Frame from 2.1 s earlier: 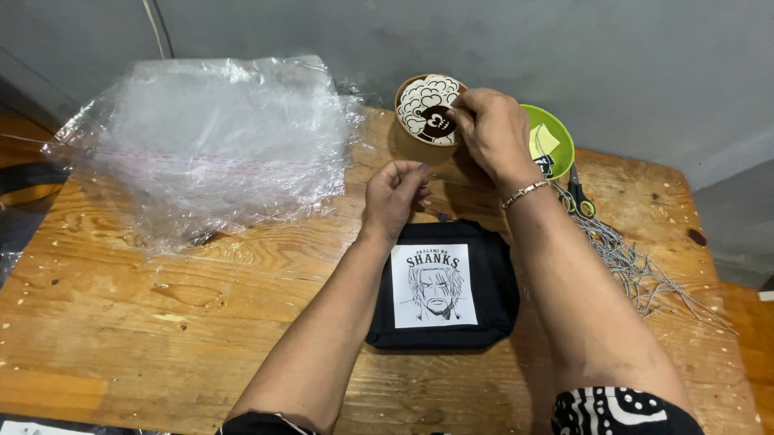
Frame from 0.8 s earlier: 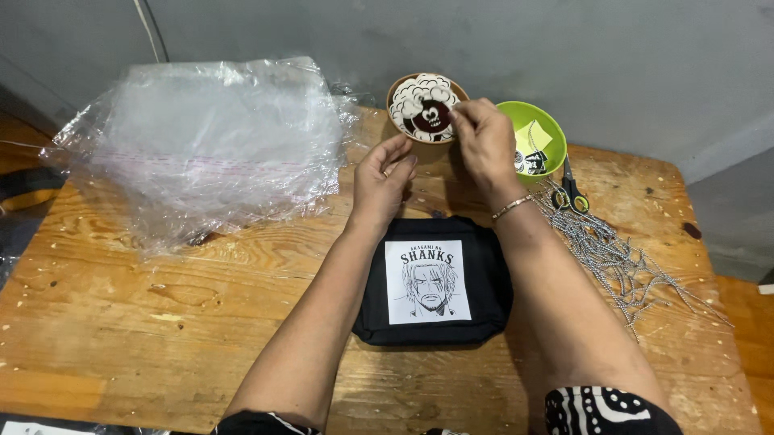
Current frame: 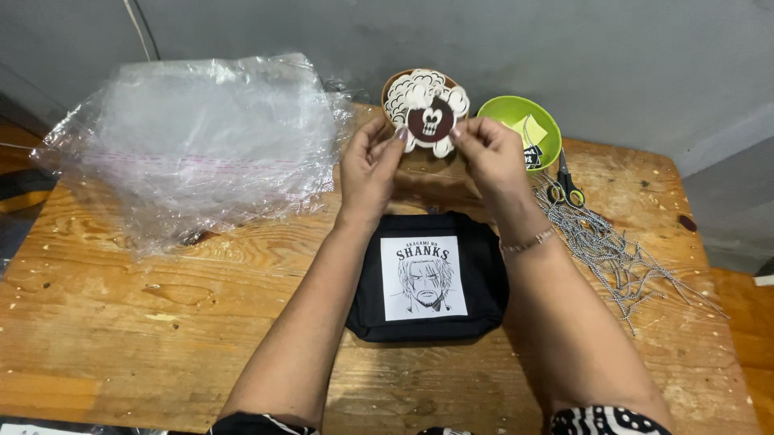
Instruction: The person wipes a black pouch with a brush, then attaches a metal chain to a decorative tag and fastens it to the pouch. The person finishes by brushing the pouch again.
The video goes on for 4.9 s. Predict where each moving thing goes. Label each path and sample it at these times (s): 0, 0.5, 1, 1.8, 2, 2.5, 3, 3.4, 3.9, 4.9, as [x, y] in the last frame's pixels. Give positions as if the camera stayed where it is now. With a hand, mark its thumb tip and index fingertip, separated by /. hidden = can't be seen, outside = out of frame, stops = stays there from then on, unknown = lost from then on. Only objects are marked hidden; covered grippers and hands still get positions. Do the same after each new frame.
skull and crossbones tag: [431, 121] [444, 218] [442, 264] [440, 261] [440, 261] [440, 262] [445, 298] [435, 305] [437, 299] [455, 269]
metal ball chain: hidden hidden hidden [556, 204] [549, 206] [471, 250] [467, 255] [472, 266] [468, 260] [484, 281]
left hand: [406, 134]/[383, 118] [449, 208]/[445, 195] [448, 240]/[447, 236] [442, 241]/[444, 233] [439, 233]/[445, 238] [440, 242]/[442, 229] [467, 269]/[479, 246] [457, 274]/[459, 279] [461, 269]/[465, 276] [446, 255]/[451, 241]
right hand: [458, 131]/[453, 134] [457, 213]/[458, 213] [553, 212]/[550, 206] [567, 208]/[563, 199] [557, 214]/[556, 208] [485, 247]/[476, 246] [469, 260]/[469, 263] [491, 258]/[491, 269] [474, 256]/[475, 254] [483, 263]/[482, 265]

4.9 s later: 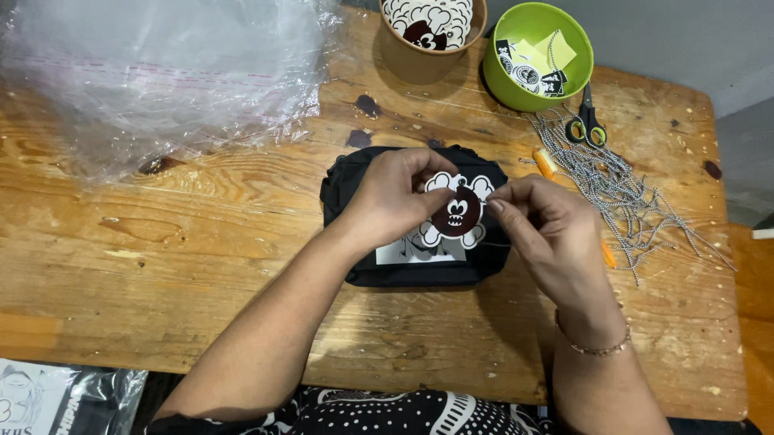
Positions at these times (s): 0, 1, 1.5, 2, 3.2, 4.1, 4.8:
skull and crossbones tag: [457, 210] [465, 195] [469, 202] [470, 201] [469, 201] [471, 234] [452, 196]
metal ball chain: [491, 225] [476, 213] [484, 242] [502, 203] [480, 207] [488, 248] [458, 197]
left hand: [449, 194]/[455, 178] [462, 199]/[473, 182] [461, 198]/[474, 188] [459, 196]/[469, 184] [460, 199]/[477, 166] [476, 205]/[477, 200] [448, 159]/[451, 166]
right hand: [492, 204]/[491, 207] [476, 192]/[479, 197] [483, 196]/[483, 198] [484, 198]/[482, 199] [481, 194]/[484, 190] [479, 202]/[486, 194] [475, 201]/[463, 190]

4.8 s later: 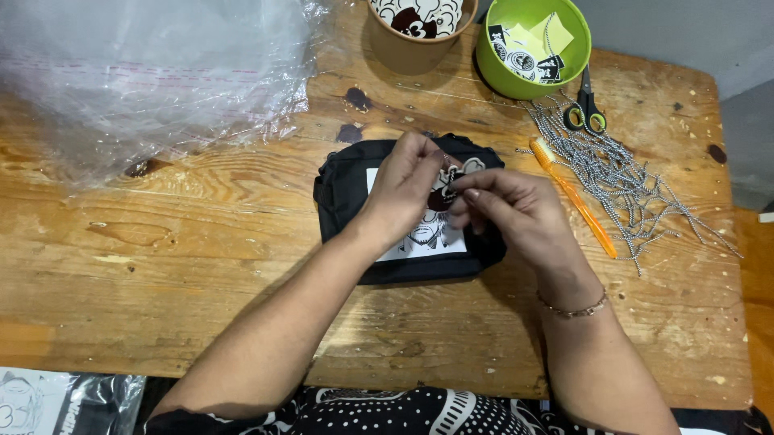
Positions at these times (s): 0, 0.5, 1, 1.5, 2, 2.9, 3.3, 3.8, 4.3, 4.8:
skull and crossbones tag: [445, 190] [444, 225] [446, 224] [446, 222] [456, 236] [451, 293] stops
black pouch with Shanks print: [411, 213] [411, 213] [411, 213] [411, 213] [411, 213] [414, 234] [404, 247] [403, 251] stops
metal ball chain: [451, 191] [474, 224] [497, 179] [453, 194] [460, 189] [443, 248] [436, 253] stops
left hand: [439, 152]/[444, 158] [437, 155]/[435, 156] [437, 164]/[439, 165] [434, 160]/[433, 160] [451, 170]/[451, 173] [396, 191]/[377, 169] [421, 157]/[419, 150] [435, 148]/[421, 161] [419, 158]/[432, 161] [442, 164]/[438, 168]
right hand: [469, 194]/[456, 184] [459, 222]/[451, 198] [488, 183]/[471, 179] [472, 194]/[455, 182] [458, 190]/[453, 182] [442, 240]/[444, 241] [426, 242]/[430, 245] [422, 243]/[429, 244] stops

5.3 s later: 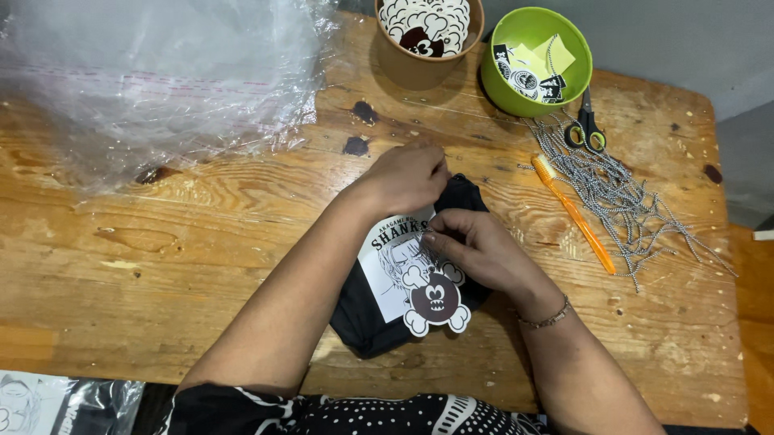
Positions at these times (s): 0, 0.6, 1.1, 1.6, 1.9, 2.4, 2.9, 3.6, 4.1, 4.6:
skull and crossbones tag: [435, 297] [436, 298] [435, 298] [434, 299] [435, 297] [414, 271] [421, 245] [458, 225] [464, 230] [466, 225]
metal ball chain: [432, 255] [432, 257] [431, 257] [430, 256] [431, 255] [435, 234] [441, 199] [450, 169] [447, 184] [443, 176]
left hand: [447, 173]/[439, 180] [445, 179]/[440, 183] [452, 175]/[451, 164] [443, 172]/[433, 181] [442, 174]/[441, 178] [444, 170]/[442, 161] [435, 174]/[442, 167] stops
right hand: [426, 244]/[424, 247] [424, 248]/[422, 250] [424, 249]/[425, 255] [425, 249]/[426, 255] [426, 248]/[425, 252] [434, 222]/[430, 226] [444, 189]/[446, 199] [451, 172]/[450, 169] [452, 190]/[455, 186] [448, 176]/[446, 176]

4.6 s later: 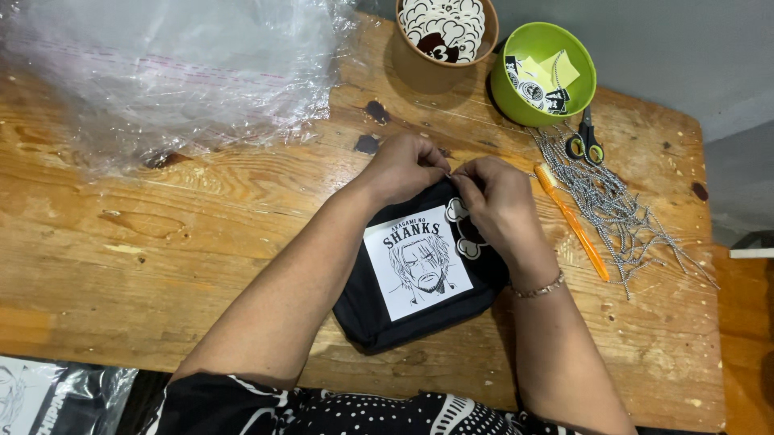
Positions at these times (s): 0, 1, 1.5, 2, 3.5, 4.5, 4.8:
left hand: [444, 174]/[449, 170] [441, 176]/[448, 173] [440, 177]/[450, 171] [445, 177]/[449, 171] [438, 170]/[437, 182] stops

